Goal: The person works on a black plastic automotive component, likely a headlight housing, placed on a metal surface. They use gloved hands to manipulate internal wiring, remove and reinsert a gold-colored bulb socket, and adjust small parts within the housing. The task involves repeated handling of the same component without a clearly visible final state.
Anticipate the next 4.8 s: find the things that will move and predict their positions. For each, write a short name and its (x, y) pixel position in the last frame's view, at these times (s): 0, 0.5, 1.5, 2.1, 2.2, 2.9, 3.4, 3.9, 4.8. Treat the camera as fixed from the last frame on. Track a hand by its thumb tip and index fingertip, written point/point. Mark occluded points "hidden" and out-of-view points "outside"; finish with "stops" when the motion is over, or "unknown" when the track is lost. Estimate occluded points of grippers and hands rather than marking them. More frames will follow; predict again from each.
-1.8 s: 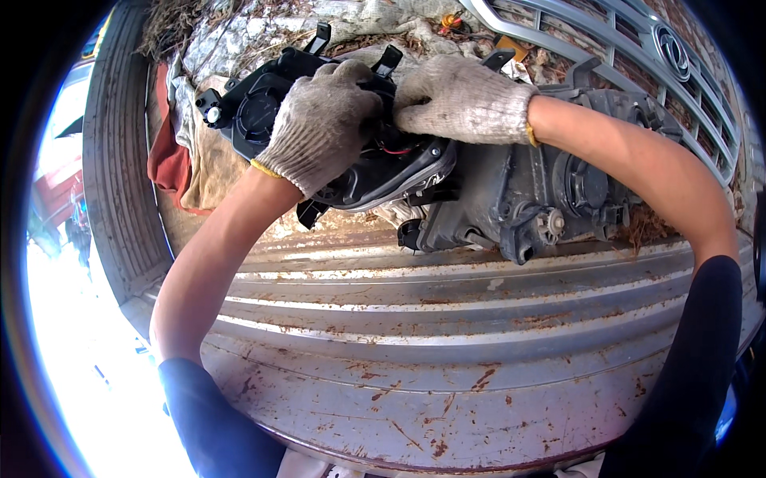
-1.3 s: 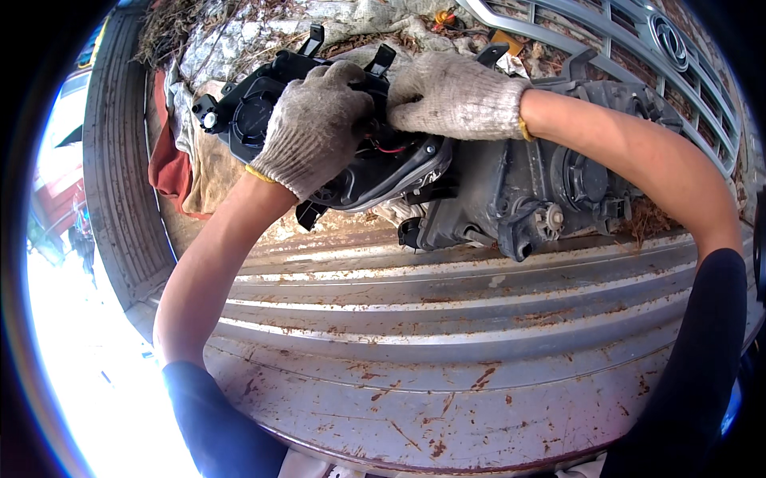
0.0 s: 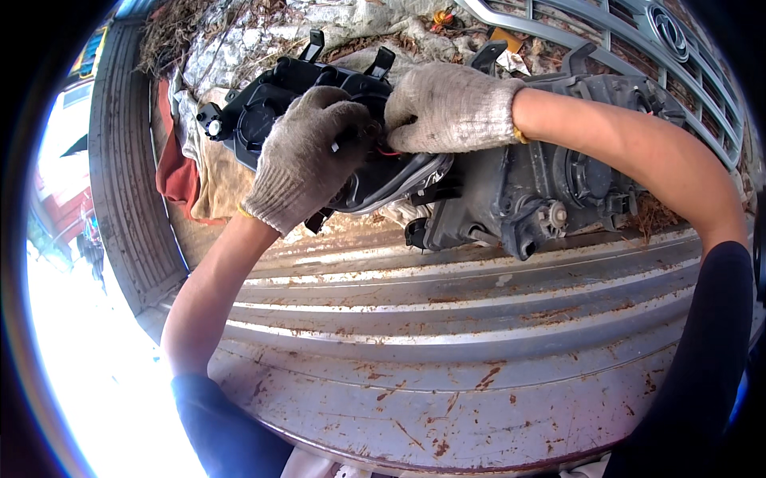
left hand: (361, 142)/(363, 118) (339, 139)/(365, 121) (340, 152)/(362, 125) (333, 155)/(359, 123) (335, 155)/(360, 122) (337, 152)/(361, 120) (346, 153)/(364, 119) (342, 157)/(359, 121) (340, 159)/(361, 121)
right hand: (398, 142)/(404, 136) (402, 126)/(407, 121) (395, 122)/(403, 119) (395, 121)/(402, 116) (395, 121)/(403, 116) (396, 120)/(406, 114) (394, 119)/(409, 117) (395, 118)/(399, 117) (403, 123)/(401, 120)

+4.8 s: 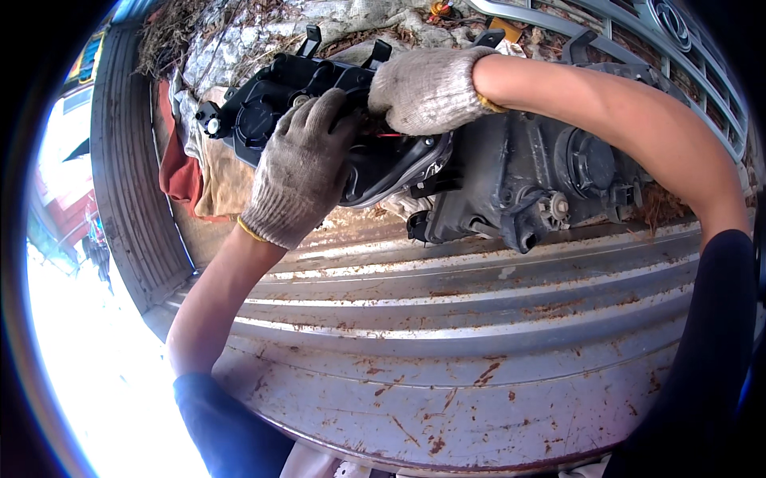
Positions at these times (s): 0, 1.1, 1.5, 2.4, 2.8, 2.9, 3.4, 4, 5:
left hand: (337, 154)/(357, 115) (338, 154)/(350, 117) (342, 156)/(352, 119) (340, 148)/(357, 118) (339, 153)/(351, 121) (341, 151)/(352, 120) (341, 151)/(350, 127) (340, 156)/(357, 122) (316, 124)/(317, 83)
right hand: (400, 116)/(398, 113) (394, 104)/(391, 107) (387, 116)/(394, 114) (391, 114)/(393, 112) (383, 50)/(370, 59) (387, 55)/(376, 63) (395, 85)/(381, 87) (389, 92)/(380, 84) (389, 89)/(381, 85)

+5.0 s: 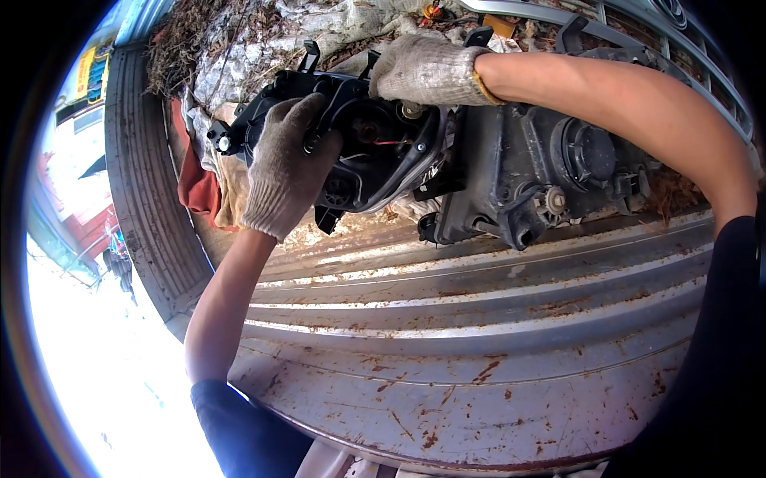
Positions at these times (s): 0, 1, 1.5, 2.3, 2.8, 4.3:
gold LED bulb with cable and driver box: (431, 13) (431, 13) (431, 13) (431, 13) (431, 13) (157, 160)
left hand: (321, 135)/(318, 96) (363, 136)/(366, 130) (368, 132)/(379, 124) (310, 143)/(318, 119) (318, 152)/(325, 121) (164, 215)/(193, 145)
right hand: (390, 95)/(383, 92) (382, 93)/(381, 90) (384, 93)/(391, 91) outside (485, 12)/(483, 8) (134, 163)/(141, 155)

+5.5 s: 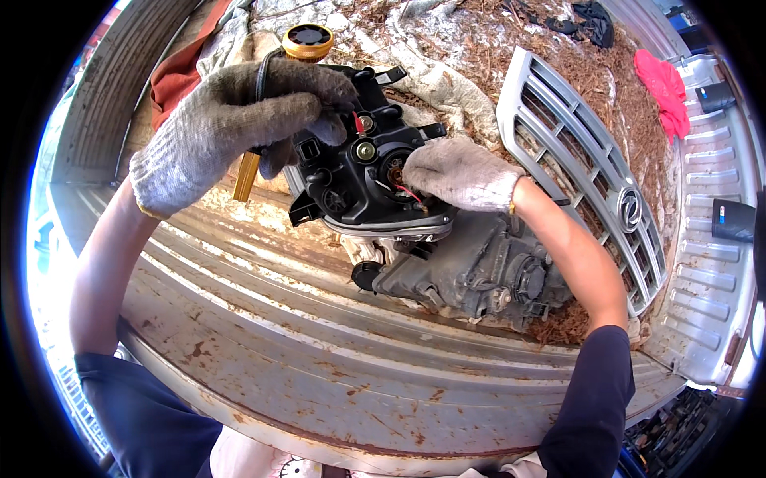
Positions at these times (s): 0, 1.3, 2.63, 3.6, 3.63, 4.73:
gold LED bulb with cable and driver box: (308, 45) (338, 87) (400, 127) (480, 46) (477, 42) (534, 120)
left hand: (316, 105)/(341, 96) (336, 166)/(362, 120) (341, 197)/(363, 168) (443, 102)/(452, 91) (442, 93)/(451, 83) (464, 121)/(455, 107)
right hand: (407, 176)/(411, 174) (414, 168)/(413, 161) (387, 151)/(400, 121) (492, 68)/(501, 37) (498, 58)/(508, 29) (509, 81)/(501, 89)

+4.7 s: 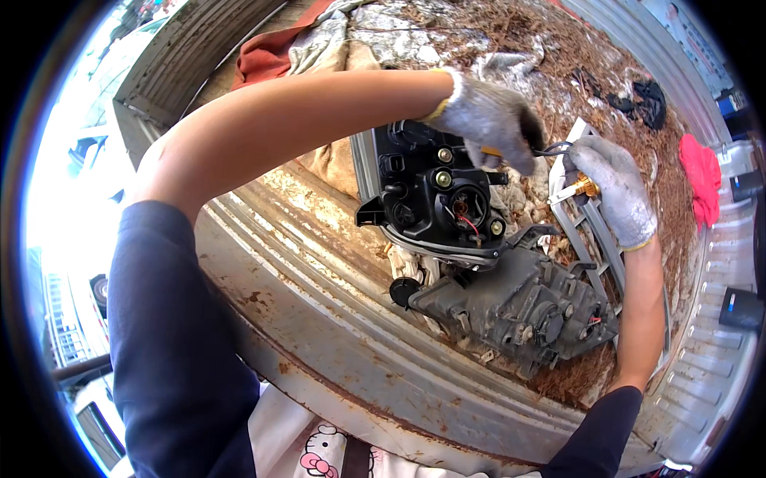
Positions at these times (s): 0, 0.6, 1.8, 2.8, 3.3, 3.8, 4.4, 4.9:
gold LED bulb with cable and driver box: (583, 188) (522, 221) (462, 218) (448, 225) (449, 224) (459, 217) (483, 199) (487, 191)
left hand: (535, 175)/(525, 162) (466, 177)/(476, 169) (423, 196)/(441, 192) (456, 216)/(481, 188) (460, 198)/(466, 192) (463, 196)/(468, 194) (445, 197)/(465, 201) (439, 192)/(464, 202)
right hand: (574, 151)/(565, 156) (526, 221)/(520, 215) (455, 202)/(465, 221) (467, 203)/(469, 222) (494, 212)/(497, 229) (449, 227)/(477, 233) (483, 190)/(490, 196) (485, 202)/(483, 177)

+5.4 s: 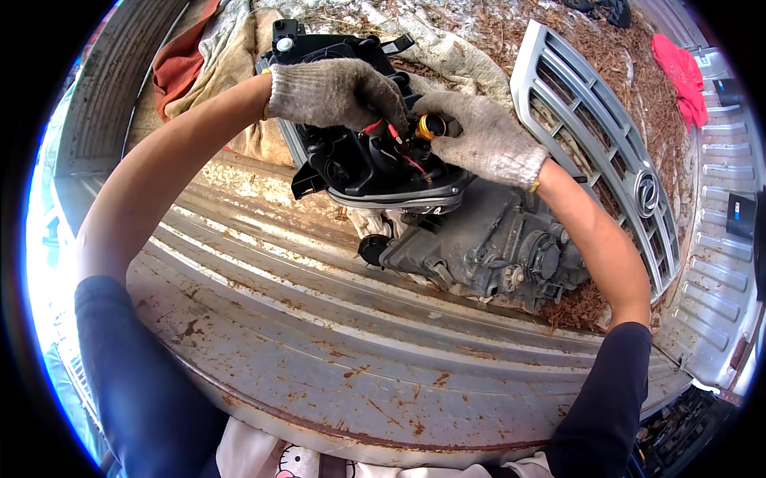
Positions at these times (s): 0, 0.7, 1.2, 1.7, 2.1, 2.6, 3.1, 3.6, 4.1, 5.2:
gold LED bulb with cable and driver box: (429, 127) (421, 141) (413, 143) (415, 142) (407, 141) (409, 144) (413, 145) (411, 146) (417, 144) (393, 124)
left hand: (371, 132)/(406, 131) (364, 132)/(397, 127) (380, 153)/(387, 130) (383, 152)/(390, 144) (382, 161)/(388, 141) (387, 166)/(394, 117) (387, 162)/(397, 113) (390, 161)/(399, 108) (389, 161)/(399, 112) (370, 137)/(379, 103)
right hand: (439, 142)/(423, 110) (440, 148)/(409, 125) (432, 148)/(412, 134) (429, 154)/(424, 131) (409, 154)/(410, 135) (419, 152)/(408, 131) (421, 150)/(409, 128) (420, 147)/(411, 135) (431, 147)/(418, 127) (546, 168)/(543, 159)

